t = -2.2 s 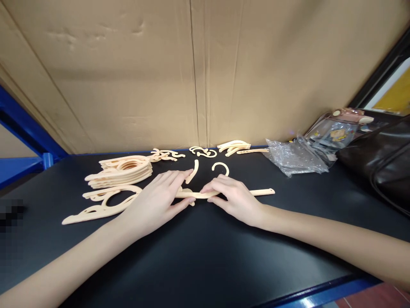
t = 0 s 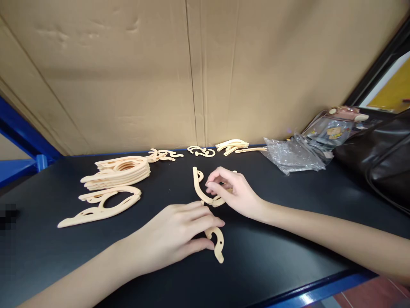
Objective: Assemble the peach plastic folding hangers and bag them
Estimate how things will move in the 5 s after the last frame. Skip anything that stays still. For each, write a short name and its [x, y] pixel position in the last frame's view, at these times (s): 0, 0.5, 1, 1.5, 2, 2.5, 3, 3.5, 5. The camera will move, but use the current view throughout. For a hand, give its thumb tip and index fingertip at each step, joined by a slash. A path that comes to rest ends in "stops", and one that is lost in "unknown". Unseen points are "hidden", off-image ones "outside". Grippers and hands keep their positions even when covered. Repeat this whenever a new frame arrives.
peach folding hanger: [213, 200] [211, 188] [209, 189] [209, 197] [197, 188] [191, 188] [191, 190] [192, 190] [197, 196]
peach curved hanger clip: [215, 235] [202, 212] [216, 178] [224, 162] [247, 168] [235, 178] [235, 184] [237, 185] [247, 189]
left hand: [213, 242]/[224, 229] [196, 217]/[215, 213] [193, 197]/[203, 177] [207, 214]/[209, 192] [222, 194]/[217, 182] [219, 190]/[217, 195] [223, 190]/[218, 197] [224, 190]/[218, 199] [230, 199]/[223, 203]
right hand: [212, 183]/[210, 184] [219, 201]/[202, 205] [212, 190]/[207, 197] [225, 160]/[216, 168] [245, 158]/[239, 168] [237, 179]/[234, 188] [236, 183]/[228, 185] [237, 190]/[228, 187] [236, 199]/[236, 199]

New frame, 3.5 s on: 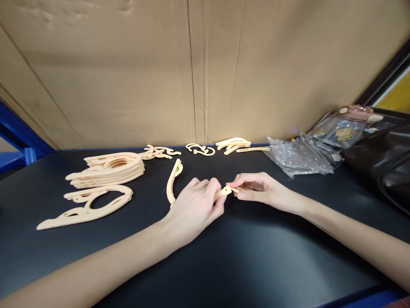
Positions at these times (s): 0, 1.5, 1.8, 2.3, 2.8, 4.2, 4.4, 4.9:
peach folding hanger: [187, 193] [193, 199] [193, 200] [195, 202] [192, 200] [195, 199] stops
peach curved hanger clip: [237, 189] [249, 194] [247, 195] [244, 187] hidden [227, 181] [227, 181] [255, 190]
left hand: [223, 194]/[215, 203] [229, 204]/[221, 208] [228, 203]/[221, 207] [229, 201]/[224, 193] [225, 197]/[216, 177] [226, 194]/[215, 175] stops
right hand: [238, 196]/[227, 191] [236, 205]/[236, 204] [235, 209]/[235, 202] [244, 188]/[242, 190] [244, 188]/[244, 191] [248, 183]/[231, 179] [254, 180]/[238, 186] [262, 182]/[259, 191]

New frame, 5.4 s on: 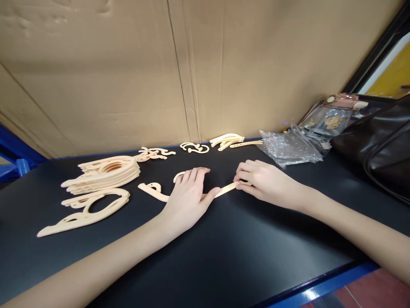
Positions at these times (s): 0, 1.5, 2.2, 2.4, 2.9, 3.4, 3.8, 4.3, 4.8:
peach folding hanger: [191, 197] [191, 197] [194, 198] [195, 198] [221, 201] [218, 202] [218, 199] [214, 191] [211, 191]
left hand: [217, 187]/[211, 174] [213, 186]/[207, 179] [221, 191]/[211, 172] [221, 191]/[211, 173] [210, 193]/[204, 175] [205, 203]/[195, 177] [200, 197]/[194, 177] [195, 192]/[194, 182] [200, 197]/[198, 181]
right hand: [238, 185]/[238, 185] [243, 173]/[252, 172] [230, 198]/[217, 191] [231, 197]/[216, 191] [253, 177]/[235, 182] [238, 181]/[233, 180] [242, 173]/[243, 172] [233, 192]/[228, 183] [229, 208]/[219, 185]

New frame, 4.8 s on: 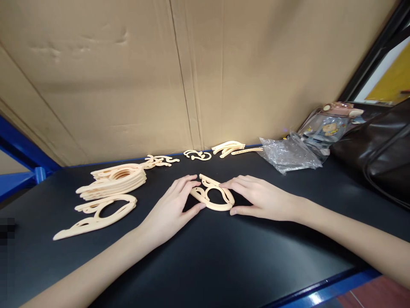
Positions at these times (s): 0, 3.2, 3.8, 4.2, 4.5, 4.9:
peach folding hanger: [214, 196] [101, 211] [96, 215] stops
bunch of peach hanger clips: [160, 161] [160, 161] [160, 161] [163, 161] [164, 160] [170, 163]
left hand: [203, 203]/[201, 187] [106, 211]/[118, 191] [182, 188]/[177, 169] [190, 172]/[183, 160] [192, 173]/[186, 163] [195, 177]/[198, 168]
right hand: [231, 213]/[221, 191] [234, 207]/[224, 201] stops

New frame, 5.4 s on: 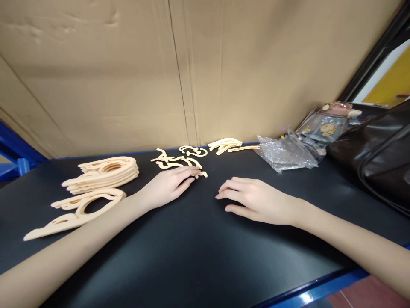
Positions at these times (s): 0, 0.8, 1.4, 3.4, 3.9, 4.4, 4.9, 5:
bunch of peach hanger clips: [174, 162] [168, 166] [162, 160] [157, 163] stops
peach curved hanger clip: hidden [202, 180] [205, 183] [204, 222] stops
peach curved hanger clip: hidden [217, 174] [218, 177] [227, 219] stops
left hand: [192, 179]/[201, 173] [183, 169]/[181, 167] [171, 162]/[163, 155] [192, 196]/[196, 198] [194, 196]/[198, 201] [194, 197]/[198, 201] stops
right hand: [228, 210]/[220, 202] [222, 212]/[212, 197] [222, 214]/[209, 198] outside/[249, 293] [290, 290]/[262, 295] unknown

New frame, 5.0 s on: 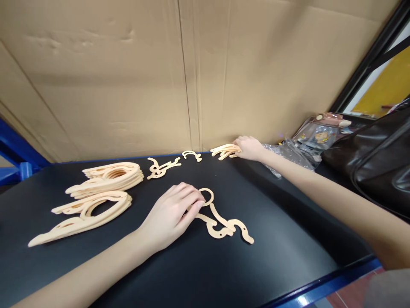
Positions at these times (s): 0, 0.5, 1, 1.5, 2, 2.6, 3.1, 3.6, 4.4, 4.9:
peach hanger hook: [207, 200] [207, 200] [206, 200] [206, 200] [206, 200] [206, 200] [204, 200] [214, 191] [221, 183] [231, 176]
peach hanger arm: hidden [225, 150] [213, 159] [210, 183] [210, 184] [210, 185] [211, 185] [208, 184] [207, 184] [206, 188]
peach hanger arm: hidden [224, 146] [213, 152] [216, 180] [214, 178] stops
left hand: [201, 202]/[204, 206] [201, 203]/[204, 206] [201, 200]/[203, 202] [194, 191]/[197, 185] [196, 194]/[196, 189] [196, 194]/[196, 190] [198, 203]/[198, 207] [199, 201]/[201, 200] [191, 191]/[198, 187] [191, 188]/[193, 190]
right hand: [236, 152]/[235, 147] [232, 148]/[235, 147] [228, 166]/[232, 163] [223, 188]/[227, 185] [223, 186]/[219, 178] [224, 186]/[217, 177] [223, 187]/[217, 177] [223, 212]/[209, 205] [230, 186]/[219, 180] [231, 179]/[227, 172]

